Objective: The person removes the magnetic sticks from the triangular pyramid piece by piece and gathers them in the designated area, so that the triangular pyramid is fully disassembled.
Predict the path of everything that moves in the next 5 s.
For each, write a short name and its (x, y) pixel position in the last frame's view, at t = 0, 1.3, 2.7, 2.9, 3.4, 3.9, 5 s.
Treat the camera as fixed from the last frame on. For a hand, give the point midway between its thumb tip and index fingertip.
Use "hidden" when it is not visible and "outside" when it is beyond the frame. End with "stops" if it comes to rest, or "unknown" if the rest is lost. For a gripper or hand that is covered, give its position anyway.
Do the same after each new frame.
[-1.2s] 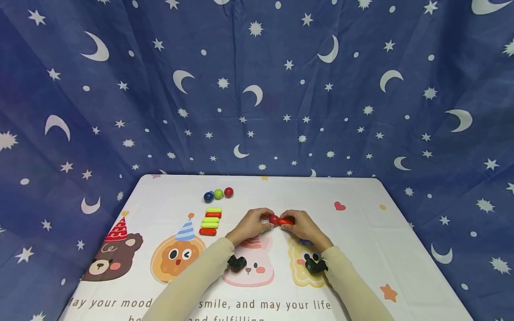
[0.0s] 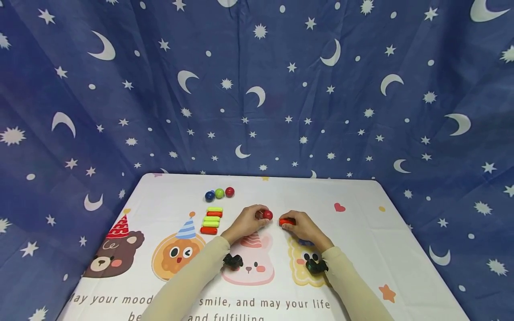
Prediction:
red magnetic ball: (267, 215) (208, 198) (200, 199) stops
orange-red magnetic stick: (287, 222) (287, 222) (287, 223) (286, 223) (284, 222) (283, 221) (277, 226)
left hand: (267, 216) (209, 197) (199, 199) (197, 198) (217, 201) (246, 209) (267, 224)

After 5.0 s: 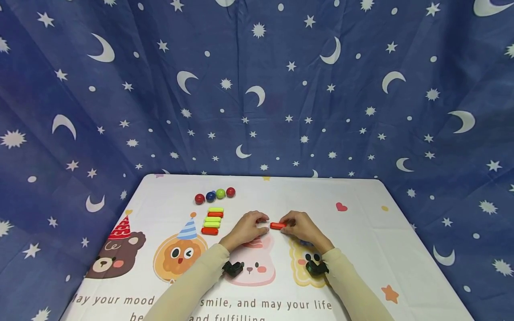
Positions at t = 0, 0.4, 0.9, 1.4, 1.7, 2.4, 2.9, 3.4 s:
orange-red magnetic stick: (278, 226) (276, 226) (274, 225) (259, 223) (248, 222) (221, 227) (209, 234) (207, 239)
left hand: (268, 224) (271, 226) (269, 226) (255, 224) (243, 224) (217, 230) (205, 234) (204, 240)

